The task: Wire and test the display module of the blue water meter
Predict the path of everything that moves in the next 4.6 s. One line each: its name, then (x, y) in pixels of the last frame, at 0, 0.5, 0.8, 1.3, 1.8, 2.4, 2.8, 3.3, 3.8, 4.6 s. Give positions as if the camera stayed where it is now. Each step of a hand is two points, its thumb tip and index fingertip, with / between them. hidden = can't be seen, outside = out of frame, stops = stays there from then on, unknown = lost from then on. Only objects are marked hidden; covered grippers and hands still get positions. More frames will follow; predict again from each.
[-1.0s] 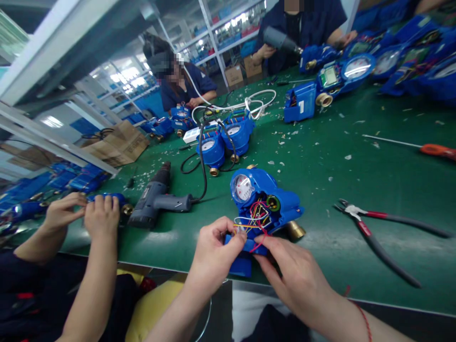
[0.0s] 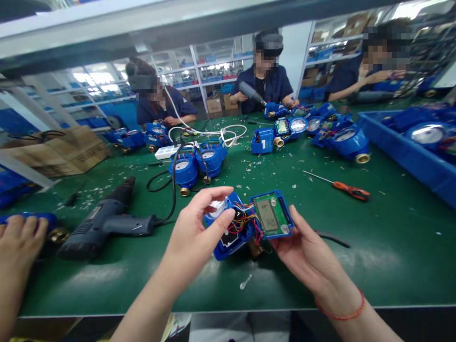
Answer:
blue LCD display module: (272, 215) (279, 224) (277, 245) (219, 297) (182, 280) (190, 302) (201, 322) (206, 326) (211, 322) (213, 320)
blue water meter body: (229, 226) (234, 222) (230, 208) (226, 228) (222, 226) (206, 229) (210, 234) stops
left hand: (235, 208)/(234, 191) (260, 203)/(258, 216) (268, 210)/(270, 216) (193, 322)/(215, 296) (168, 276)/(183, 261) (191, 319)/(199, 283) (202, 339)/(203, 306) outside/(198, 291) outside/(207, 289) (207, 300)/(212, 283)
right hand: (286, 203)/(274, 207) (297, 217)/(287, 216) (300, 245)/(282, 236) (235, 340)/(221, 307) (241, 250)/(256, 213) (232, 222)/(207, 208) (241, 243)/(226, 213) (209, 291)/(217, 277) (228, 262)/(226, 253) (221, 288)/(215, 290)

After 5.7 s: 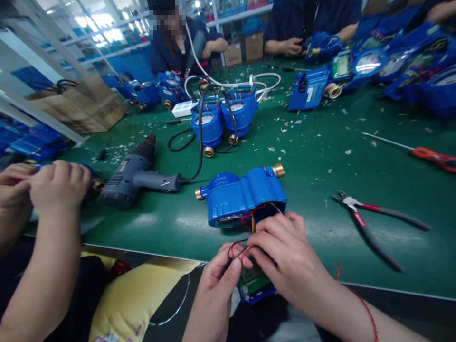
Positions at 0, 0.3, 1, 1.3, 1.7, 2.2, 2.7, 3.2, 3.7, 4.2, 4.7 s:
blue LCD display module: (254, 280) (257, 274) (258, 286) (260, 285) (256, 278) (252, 272) (252, 275) (253, 271) (258, 272) (240, 268) (230, 264)
left hand: (241, 255)/(249, 261) (230, 250)/(247, 267) (230, 246)/(241, 251) (231, 254)/(241, 250) (240, 249)/(241, 245) (238, 241)/(241, 243) (238, 240)/(239, 241) (240, 241)/(241, 242) (243, 240)/(240, 237) (216, 297)/(231, 256) (218, 275)/(228, 249)
right hand: (253, 245)/(249, 252) (279, 233)/(274, 235) (266, 266)/(255, 248) (265, 257)/(260, 258) (258, 251)/(246, 250) (246, 243)/(243, 249) (249, 246)/(240, 245) (279, 221)/(276, 233) (269, 246)/(262, 236) (264, 247)/(262, 254) (255, 255)/(256, 258)

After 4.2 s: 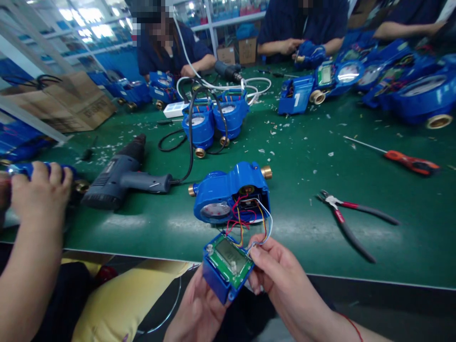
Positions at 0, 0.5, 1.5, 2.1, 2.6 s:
blue LCD display module: (228, 266) (218, 262) (224, 269) (228, 273) (231, 274)
left hand: (203, 295)/(220, 255) (205, 273)/(217, 248) (228, 272)/(230, 239) (232, 284)/(227, 245) (235, 284)/(231, 246)
right hand: (251, 244)/(250, 251) (242, 253)/(244, 256) (259, 212)/(258, 216) (250, 244)/(234, 238) (258, 236)/(250, 236)

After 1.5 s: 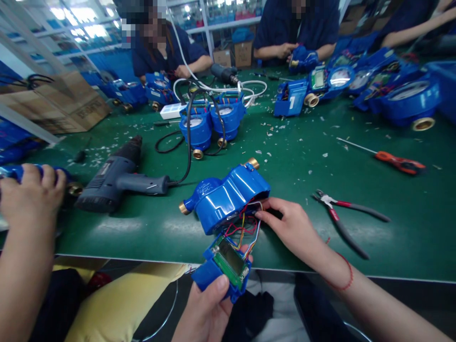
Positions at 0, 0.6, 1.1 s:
left hand: (228, 271)/(229, 240) (232, 284)/(226, 245) (236, 284)/(230, 246)
right hand: (258, 212)/(257, 216) (250, 243)/(233, 238) (257, 236)/(249, 235)

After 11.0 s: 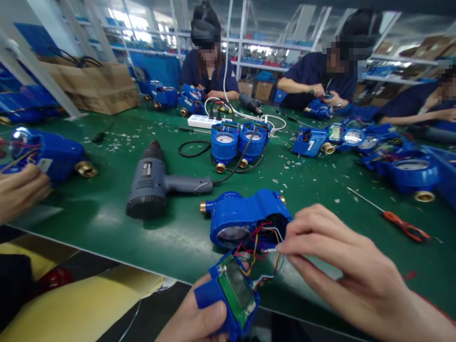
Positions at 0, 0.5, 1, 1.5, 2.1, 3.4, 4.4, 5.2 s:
blue LCD display module: (232, 295) (238, 302) (239, 298) (237, 295) (237, 294) (245, 300) (242, 301) (250, 298)
left hand: (225, 303)/(237, 271) (243, 321)/(244, 275) (243, 330)/(236, 281) (233, 316)/(234, 287) (226, 304)/(231, 291) (238, 319)/(242, 293) (226, 308)/(238, 278) (239, 307)/(246, 277)
right hand: (289, 252)/(276, 252) (267, 291)/(263, 289) (267, 267)/(268, 283) (308, 250)/(302, 261) (269, 280)/(262, 282) (272, 269)/(273, 287) (277, 275)/(274, 284) (274, 280)/(269, 281)

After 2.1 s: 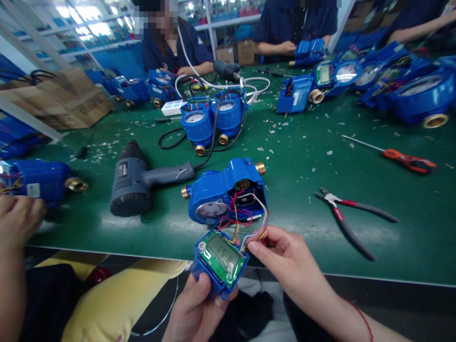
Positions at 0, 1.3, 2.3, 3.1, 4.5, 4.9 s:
left hand: (208, 272)/(214, 260) (216, 282)/(223, 260) (207, 274)/(219, 248) (216, 272)/(224, 246) (210, 265)/(224, 237) (207, 265)/(227, 241)
right hand: (247, 244)/(244, 247) (247, 234)/(255, 248) (252, 238)/(254, 246) (247, 243)/(249, 244) (256, 240)/(251, 245) (279, 225)/(279, 233)

